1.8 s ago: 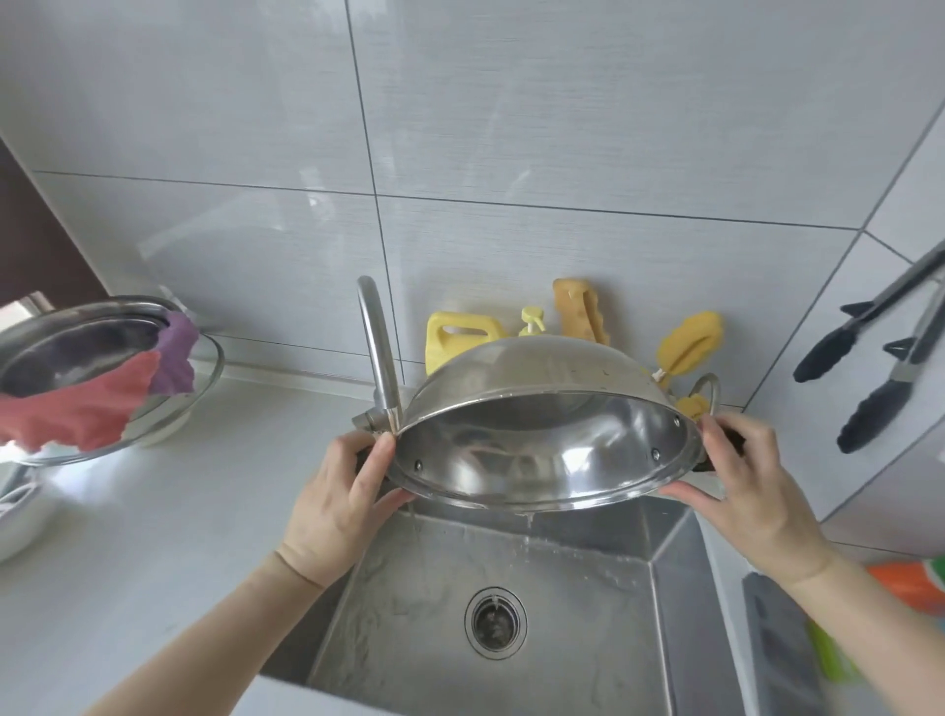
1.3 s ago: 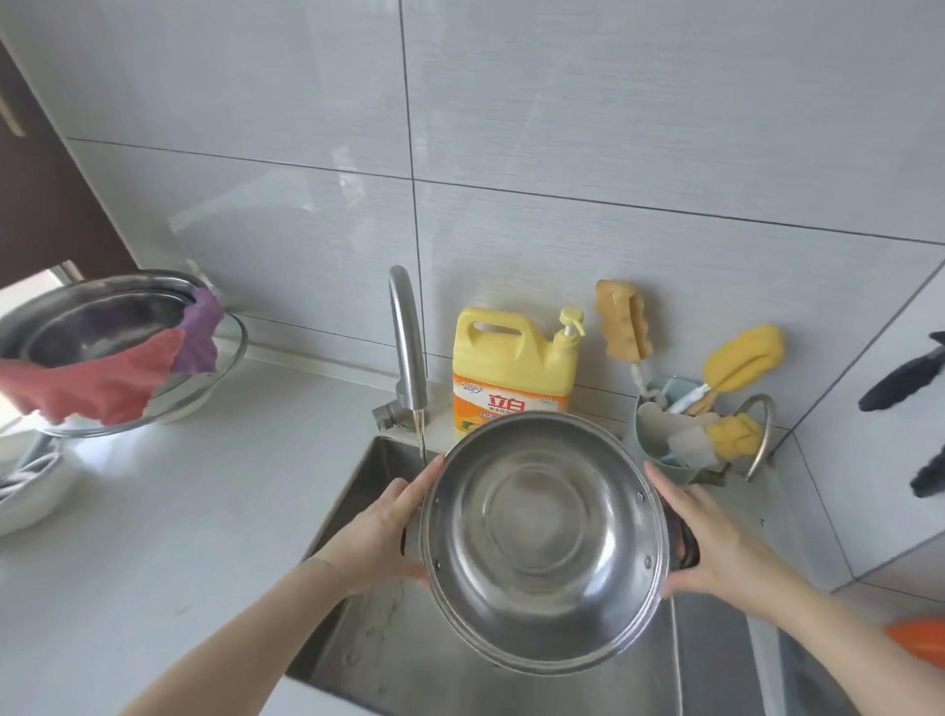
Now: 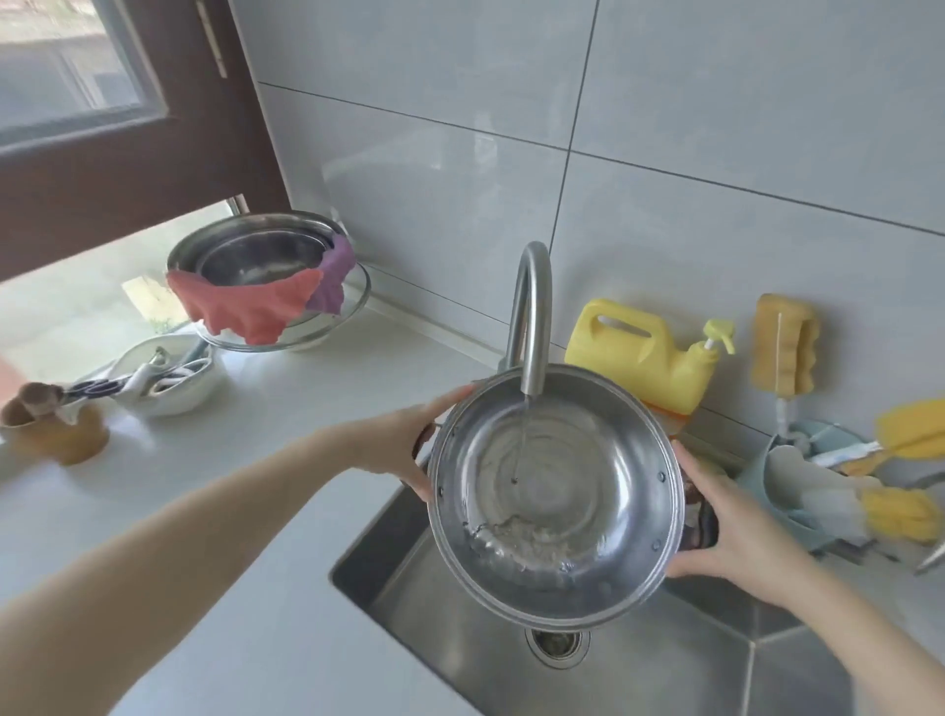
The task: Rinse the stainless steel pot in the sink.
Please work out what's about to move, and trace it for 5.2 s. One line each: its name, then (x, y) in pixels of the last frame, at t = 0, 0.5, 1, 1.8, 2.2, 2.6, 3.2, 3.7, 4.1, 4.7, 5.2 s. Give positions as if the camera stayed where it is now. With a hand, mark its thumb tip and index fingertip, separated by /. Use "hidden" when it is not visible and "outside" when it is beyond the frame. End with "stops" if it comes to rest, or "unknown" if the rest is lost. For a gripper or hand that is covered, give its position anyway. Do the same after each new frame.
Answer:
stainless steel pot: (555, 496) (543, 559) (607, 534) (759, 429) (654, 503) (538, 515) (500, 478) (552, 487) (532, 484) (528, 480) (641, 517)
left hand: (438, 495)/(474, 383) (424, 516)/(487, 440) (495, 536)/(521, 433) (531, 421)/(547, 358) (495, 509)/(501, 439) (432, 541)/(434, 460) (387, 523)/(392, 445) (437, 521)/(450, 430) (429, 516)/(429, 434) (421, 522)/(435, 436) (499, 521)/(526, 449)
right hand: (652, 577)/(663, 437) (657, 668)/(628, 520) (693, 629)/(747, 512) (941, 564)/outside (807, 602)/(843, 522) (647, 619)/(658, 505) (609, 548)/(614, 464) (648, 567)/(668, 475) (633, 559)/(644, 466) (627, 546)/(642, 467) (742, 620)/(774, 527)

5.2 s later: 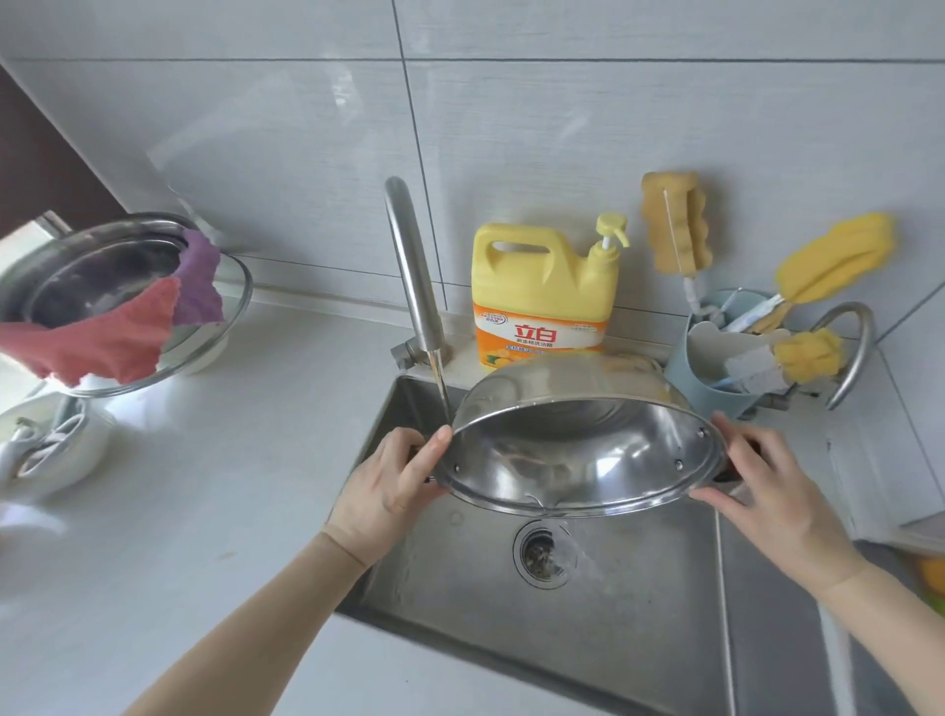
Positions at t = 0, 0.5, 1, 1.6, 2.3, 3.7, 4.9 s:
stainless steel pot: (579, 437) (598, 442) (471, 441) (452, 440) (435, 441) (599, 427) (447, 435)
left hand: (447, 485)/(443, 409) (460, 495)/(463, 410) (372, 506)/(348, 423) (348, 519)/(327, 419) (338, 521)/(310, 422) (447, 469)/(435, 395) (353, 514)/(322, 423)
right hand: (693, 500)/(700, 407) (720, 507)/(737, 408) (585, 477)/(578, 392) (573, 476)/(557, 385) (559, 471)/(538, 389) (745, 473)/(774, 394) (568, 464)/(548, 372)

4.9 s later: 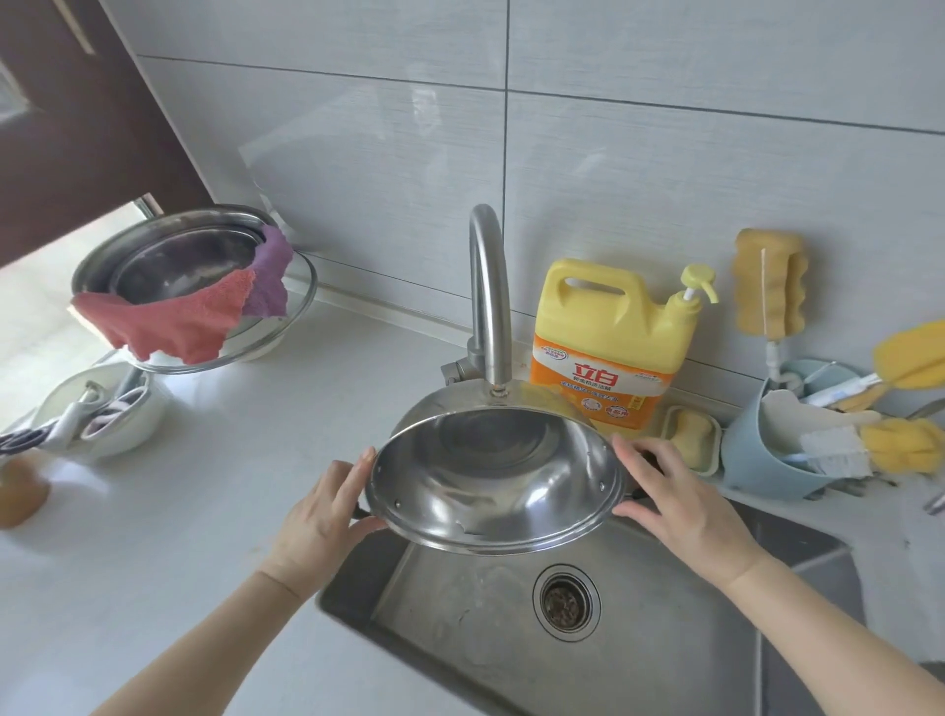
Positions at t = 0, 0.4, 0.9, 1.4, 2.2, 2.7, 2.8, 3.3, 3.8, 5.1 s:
stainless steel pot: (495, 468) (585, 469) (464, 469) (602, 483) (774, 454) (719, 507) (691, 518) (631, 607) (594, 612) (597, 620)
left hand: (387, 531)/(373, 436) (452, 511)/(457, 416) (360, 511)/(344, 442) (462, 510)/(457, 428) (460, 452)/(405, 404) (473, 516)/(485, 422) (489, 542)/(509, 432) (521, 614)/(550, 508) (502, 613)/(530, 524) (451, 377)/(449, 377)
right hand: (615, 518)/(612, 422) (705, 516)/(714, 434) (593, 517)/(587, 433) (733, 557)/(779, 470) outside outside (871, 619)/outside (743, 661)/(746, 559) (683, 657)/(675, 567) (693, 668)/(683, 578)

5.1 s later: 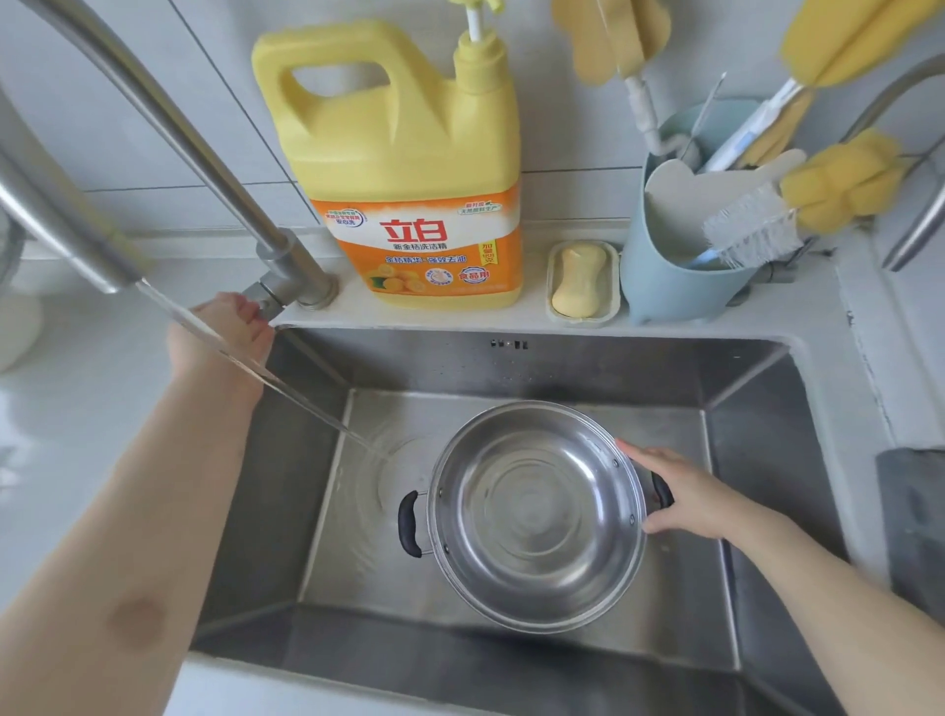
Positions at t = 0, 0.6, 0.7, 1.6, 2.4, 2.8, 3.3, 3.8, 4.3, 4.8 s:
stainless steel pot: (536, 515) (533, 514) (533, 514) (490, 534) hidden hidden hidden hidden hidden hidden
left hand: (246, 302)/(232, 304) (441, 590)/(426, 465) (446, 583)/(429, 460) (376, 581)/(345, 404) outside/(739, 526) unknown
right hand: (644, 529)/(617, 440) (647, 556)/(617, 441) (644, 565)/(616, 441) (658, 563)/(659, 378) outside unknown

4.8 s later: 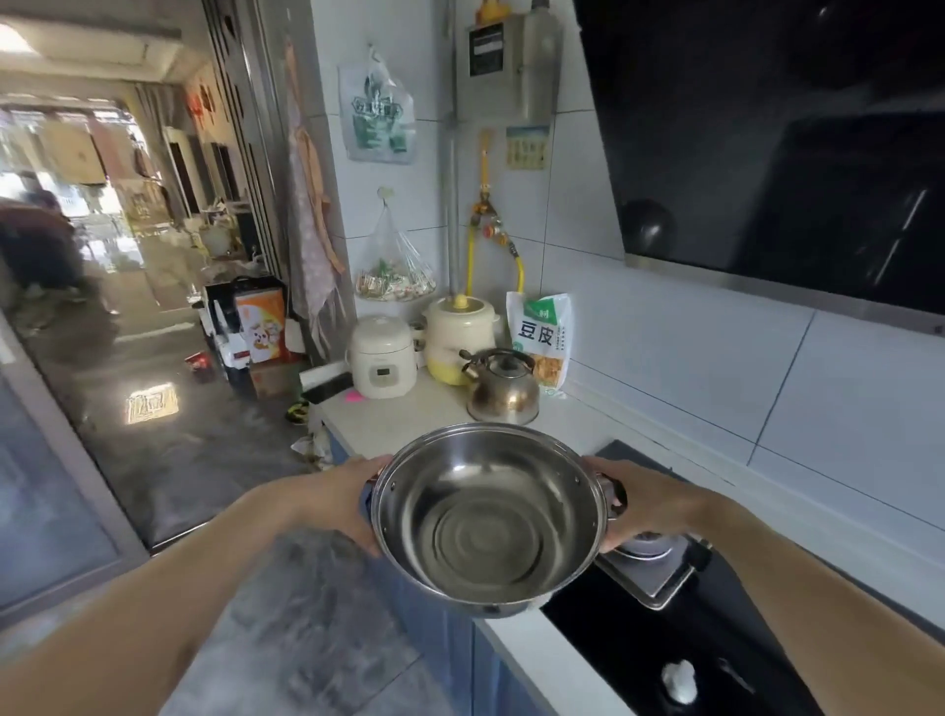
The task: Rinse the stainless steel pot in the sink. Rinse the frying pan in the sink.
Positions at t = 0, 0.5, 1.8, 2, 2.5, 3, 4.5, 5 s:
stainless steel pot: (489, 518) (467, 432) (475, 415) (475, 415) hidden hidden hidden hidden
left hand: (388, 560)/(416, 465) (405, 469)/(431, 417) (503, 444)/(520, 411) (596, 514)/(623, 475) unknown
right hand: (599, 555)/(565, 481) (537, 477)/(531, 423) (597, 526)/(655, 490) (726, 683)/(842, 667) unknown

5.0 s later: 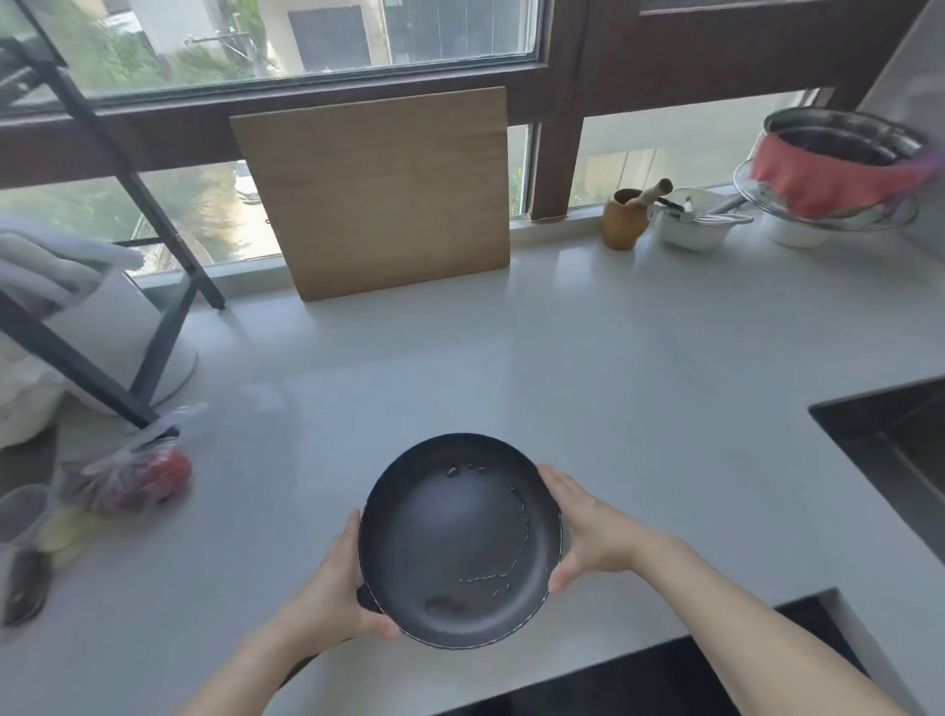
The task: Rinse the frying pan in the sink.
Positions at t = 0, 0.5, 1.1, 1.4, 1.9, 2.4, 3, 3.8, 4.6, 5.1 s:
black frying pan: (461, 540) (589, 478) outside outside outside outside (944, 587) stops
left hand: (401, 628)/(386, 506) (515, 538)/(539, 425) outside outside outside (907, 554)/outside (865, 548)/(899, 498) outside (865, 551)/(880, 488) (867, 562)/(902, 499)
right hand: (548, 586)/(531, 465) (661, 563)/(689, 433) outside outside outside outside outside outside outside outside

